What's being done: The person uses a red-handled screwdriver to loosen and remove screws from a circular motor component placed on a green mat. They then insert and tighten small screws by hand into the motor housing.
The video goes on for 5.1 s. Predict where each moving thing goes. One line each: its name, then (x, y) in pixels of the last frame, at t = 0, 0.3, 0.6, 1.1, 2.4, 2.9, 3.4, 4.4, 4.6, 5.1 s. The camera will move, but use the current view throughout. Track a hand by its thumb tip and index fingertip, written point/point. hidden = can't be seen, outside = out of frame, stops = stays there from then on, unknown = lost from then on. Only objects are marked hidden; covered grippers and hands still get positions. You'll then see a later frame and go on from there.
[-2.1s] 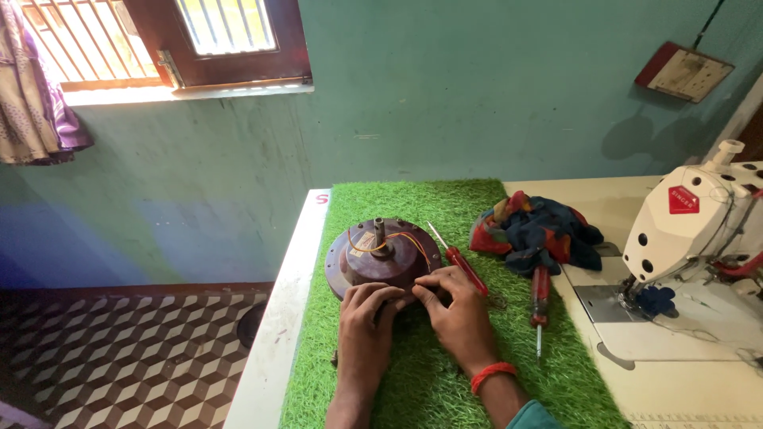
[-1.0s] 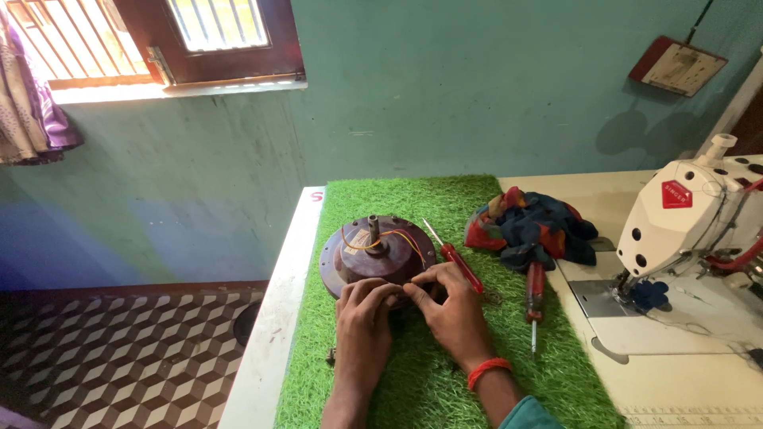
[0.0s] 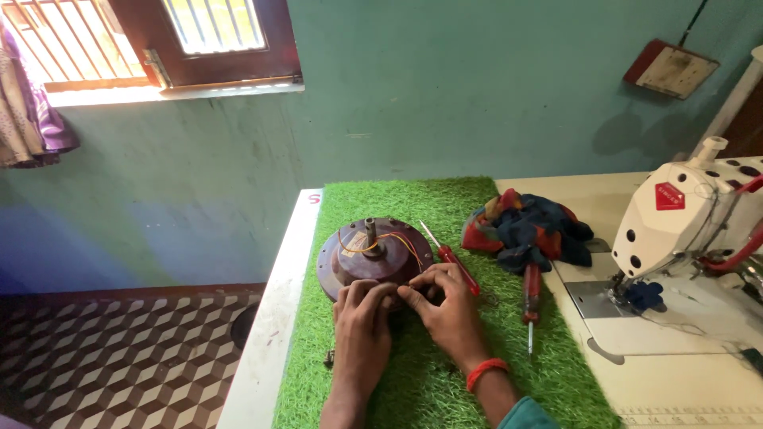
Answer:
left hand: (394, 299)/(392, 283) (394, 298)/(390, 282) (392, 297)/(393, 285) (393, 299)/(394, 288) (385, 298)/(380, 271) (387, 302)/(363, 259) (388, 299)/(357, 258) (381, 296)/(373, 260) (396, 299)/(368, 260) (410, 296)/(385, 258)
right hand: (405, 289)/(414, 283) (406, 286)/(417, 284) (409, 286)/(413, 282) (407, 287)/(414, 286) (428, 267)/(415, 287) (438, 265)/(425, 299) (434, 267)/(414, 285) (438, 265)/(423, 297) (432, 266)/(426, 304) (429, 270)/(413, 288)

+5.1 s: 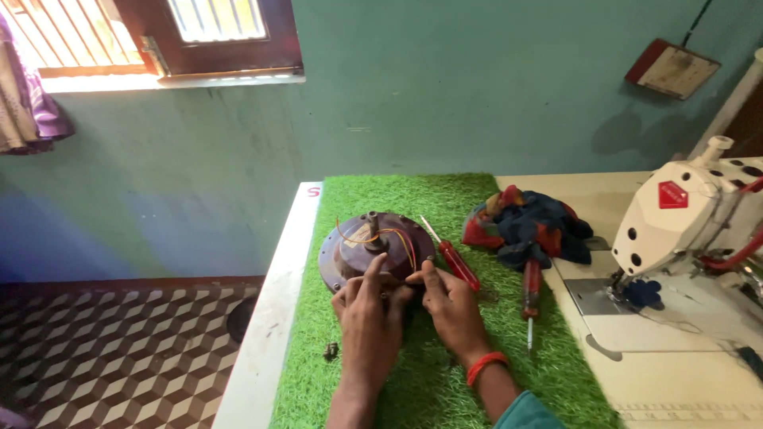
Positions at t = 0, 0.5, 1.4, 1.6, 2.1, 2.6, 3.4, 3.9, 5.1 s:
left hand: (409, 292)/(385, 253) (391, 292)/(393, 259) (388, 292)/(387, 265) (389, 293)/(388, 265) (390, 292)/(389, 269) (394, 292)/(394, 271) (336, 288)/(312, 273) (330, 290)/(315, 275) (288, 311)/(300, 304)
right hand: (428, 266)/(411, 284) (429, 265)/(412, 277) (431, 277)/(430, 293) (428, 276)/(419, 287) (412, 288)/(411, 285) (427, 269)/(433, 299) (425, 275)/(429, 259) (418, 280)/(428, 269) (390, 313)/(385, 303)

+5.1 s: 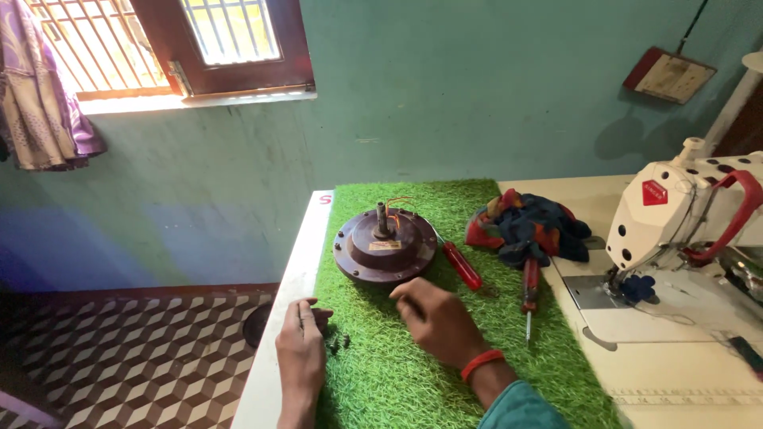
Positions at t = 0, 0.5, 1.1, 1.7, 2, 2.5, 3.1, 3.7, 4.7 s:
small dark screw: (346, 342) (379, 307) (418, 266) (414, 254) (416, 257) (415, 261) (412, 265) (411, 265) hidden
small dark screw: (334, 348) hidden hidden (377, 267) (390, 263) (390, 270) (392, 269) (394, 266) hidden
left hand: (307, 306)/(318, 301) (325, 330)/(329, 315) (341, 328)/(328, 339) (376, 280)/(374, 271) (388, 267)/(384, 261) (388, 276)/(388, 266) (391, 274)/(388, 260) (395, 273)/(393, 265) (398, 278)/(398, 269)
right hand: (400, 306)/(395, 297) (351, 346)/(354, 338) (415, 276)/(417, 265) (422, 263)/(422, 254) (420, 265)/(420, 254) (419, 265)/(419, 255) (419, 268)/(413, 257) stops

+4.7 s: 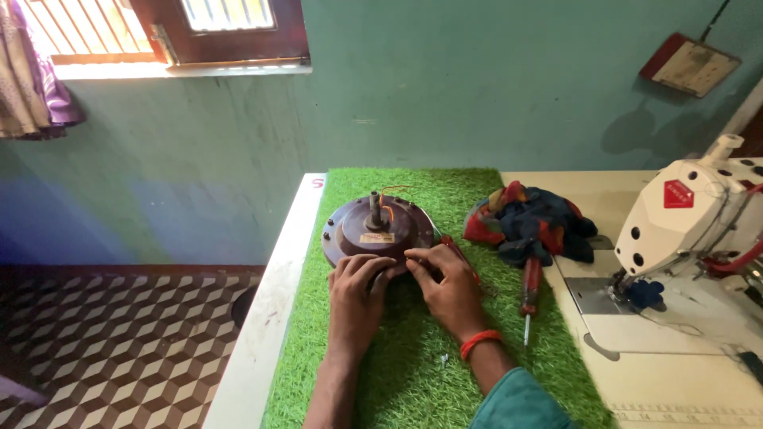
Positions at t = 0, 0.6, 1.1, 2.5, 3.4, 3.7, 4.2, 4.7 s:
right hand: (409, 265)/(409, 256) (405, 266)/(407, 256) (404, 267)/(409, 259) (428, 246)/(417, 266) (405, 269)/(406, 258) (406, 265)/(406, 254) (427, 252)/(410, 260) (426, 252)/(412, 256)

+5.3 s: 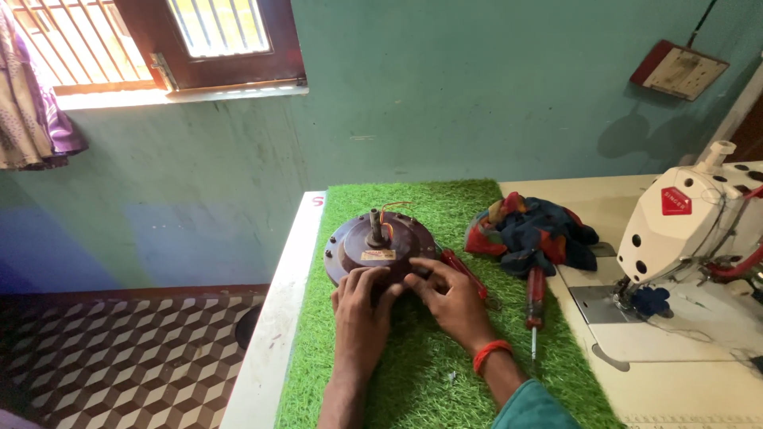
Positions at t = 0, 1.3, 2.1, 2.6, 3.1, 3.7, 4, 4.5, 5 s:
left hand: (395, 288)/(388, 274) (386, 291)/(386, 270) (391, 292)/(385, 267) (388, 297)/(391, 279) (384, 291)/(379, 254) stops

